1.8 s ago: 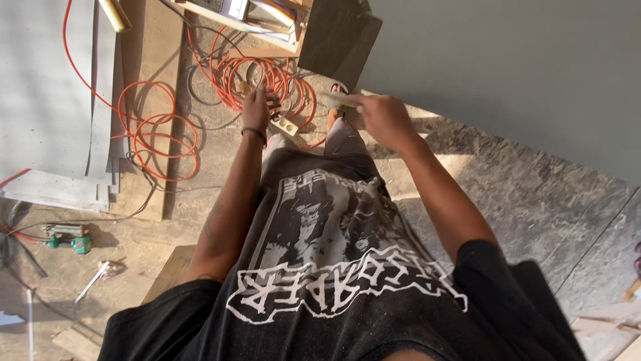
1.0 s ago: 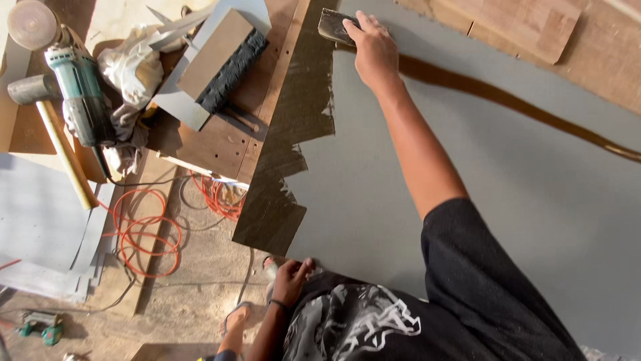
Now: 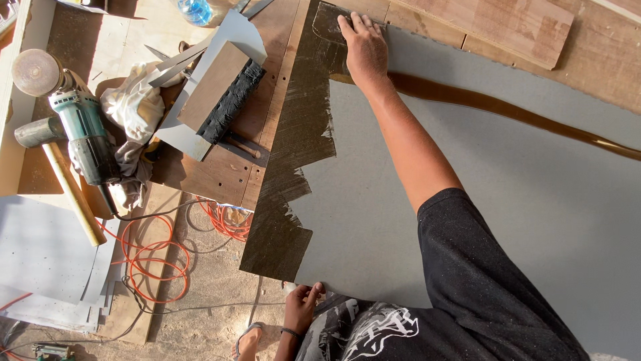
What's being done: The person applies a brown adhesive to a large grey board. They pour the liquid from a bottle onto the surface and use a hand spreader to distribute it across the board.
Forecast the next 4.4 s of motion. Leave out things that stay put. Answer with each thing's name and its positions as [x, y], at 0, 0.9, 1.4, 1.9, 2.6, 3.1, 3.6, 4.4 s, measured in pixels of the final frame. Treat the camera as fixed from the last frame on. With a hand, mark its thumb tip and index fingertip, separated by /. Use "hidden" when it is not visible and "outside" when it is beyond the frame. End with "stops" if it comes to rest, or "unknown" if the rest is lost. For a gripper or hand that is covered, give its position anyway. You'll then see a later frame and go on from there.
dark flat hand spreader: [343, 25] [342, 22] [338, 16] [342, 22] [294, 259] [375, 146] [390, 41] [395, 39]
left hand: [320, 284]/[323, 294] [320, 285]/[323, 294] [320, 280]/[322, 290] [321, 279]/[323, 288] [319, 325]/[318, 330] [359, 307]/[359, 310] [354, 287]/[347, 309] [358, 285]/[357, 306]
right hand: [359, 39]/[342, 16] [360, 37]/[340, 15] [362, 29]/[339, 2] [362, 37]/[339, 15] [311, 261]/[289, 254] [402, 171]/[379, 146] [405, 56]/[387, 32] [412, 55]/[387, 33]

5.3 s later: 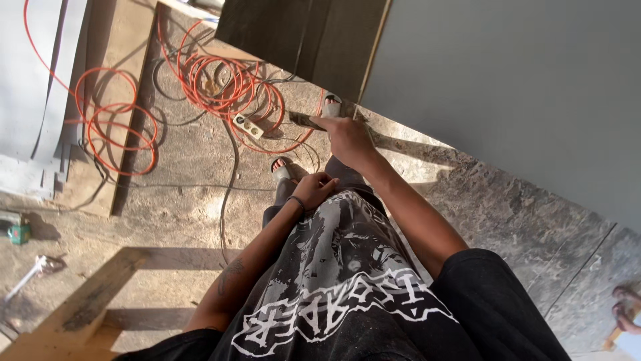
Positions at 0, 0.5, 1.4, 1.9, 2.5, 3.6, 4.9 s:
dark flat hand spreader: [312, 121] outside outside outside [385, 40] outside outside
left hand: [337, 181]/[332, 185] [385, 134]/[381, 146] [379, 132]/[378, 152] [382, 127]/[380, 148] [363, 172]/[357, 177] [421, 141]/[419, 164] [417, 145]/[405, 166]
right hand: [337, 129]/[313, 117] outside outside outside [410, 47]/[381, 30] outside outside

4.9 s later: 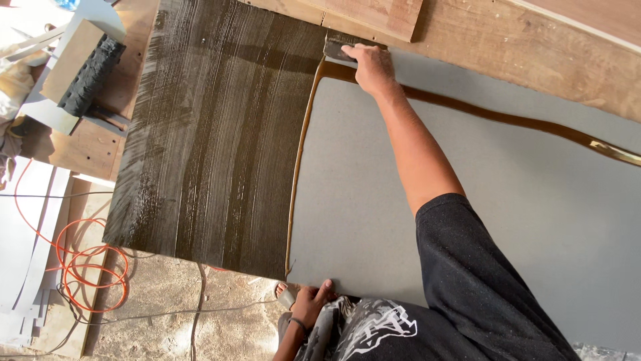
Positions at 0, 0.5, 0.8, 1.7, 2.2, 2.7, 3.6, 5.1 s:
dark flat hand spreader: [354, 50] [320, 179] [313, 259] [416, 66] [348, 151] [281, 236] [395, 70] [399, 62]
left hand: [331, 282]/[323, 305] [317, 313]/[318, 323] [316, 339]/[315, 341] [378, 289]/[380, 308] [374, 288]/[379, 307] [382, 281]/[375, 298] [376, 290]/[378, 308] [375, 289]/[378, 307]
right hand: [368, 65]/[341, 49] [338, 186]/[310, 173] [330, 265]/[303, 256] [436, 89]/[413, 63] [336, 58]/[328, 55] [296, 236]/[275, 232] [415, 75]/[392, 58] [413, 72]/[392, 53]

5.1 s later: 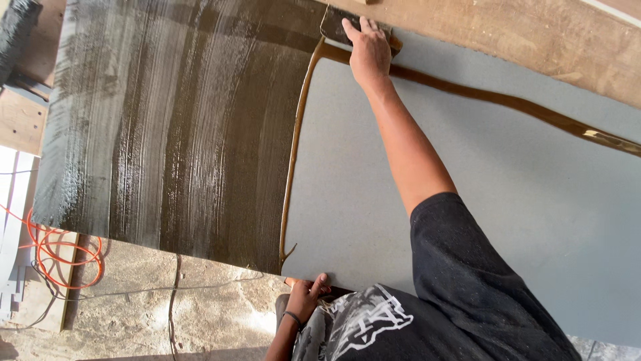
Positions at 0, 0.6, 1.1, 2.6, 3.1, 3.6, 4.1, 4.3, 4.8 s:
dark flat hand spreader: [354, 30] [329, 74] [298, 233] [388, 70] [360, 201] [351, 309] [465, 85] [453, 55] [449, 56]
left hand: [324, 274]/[329, 292] [326, 272]/[326, 288] [305, 321]/[301, 320] [369, 277]/[370, 296] [375, 310]/[368, 309] [374, 337]/[365, 336] [410, 299]/[410, 310] [410, 291]/[409, 303] [405, 293]/[398, 293]
right hand: [369, 42]/[346, 19] [344, 85]/[318, 71] [317, 239]/[290, 230] [400, 79]/[376, 65] [371, 210]/[349, 199] [364, 323]/[353, 313] [486, 108]/[467, 84] [471, 71]/[447, 48] [461, 68]/[438, 49]

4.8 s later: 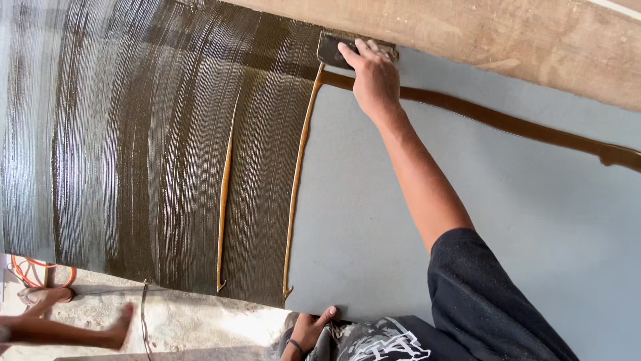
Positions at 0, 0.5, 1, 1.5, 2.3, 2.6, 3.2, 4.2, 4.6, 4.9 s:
dark flat hand spreader: [354, 52] [353, 49] [313, 190] [292, 355] [410, 66] [406, 62] [404, 62] [365, 180] [351, 291] outside
left hand: [333, 308]/[332, 307] [333, 303]/[331, 303] [320, 336]/[318, 340] outside [371, 309]/[373, 332] [370, 311]/[373, 333] [371, 312]/[377, 327] [370, 331]/[367, 334] [357, 357]/[353, 356] [376, 358]/[371, 354]
right hand: [369, 65]/[342, 45] [368, 65]/[339, 42] [332, 201]/[301, 188] [307, 359]/[290, 346] [430, 82]/[404, 58] [421, 72]/[396, 52] [418, 76]/[393, 54] [381, 187]/[354, 174] [366, 299]/[340, 289] outside/[364, 360]

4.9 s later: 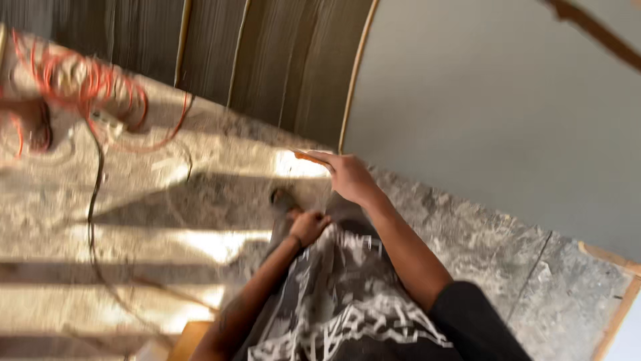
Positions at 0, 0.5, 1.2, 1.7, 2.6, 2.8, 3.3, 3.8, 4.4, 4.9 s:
dark flat hand spreader: [317, 158] outside outside outside outside outside [358, 122] [397, 125] outside outside
left hand: [331, 216]/[326, 218] [369, 168]/[365, 186] [369, 169]/[362, 186] [369, 167]/[364, 186] [374, 158]/[373, 177] [375, 165]/[371, 181] [345, 218]/[339, 221] [381, 211]/[375, 213] [401, 182]/[393, 198] [403, 179]/[401, 189]
right hand: [330, 166]/[318, 158] outside outside outside outside outside [371, 129]/[346, 117] [415, 131]/[404, 121] outside outside

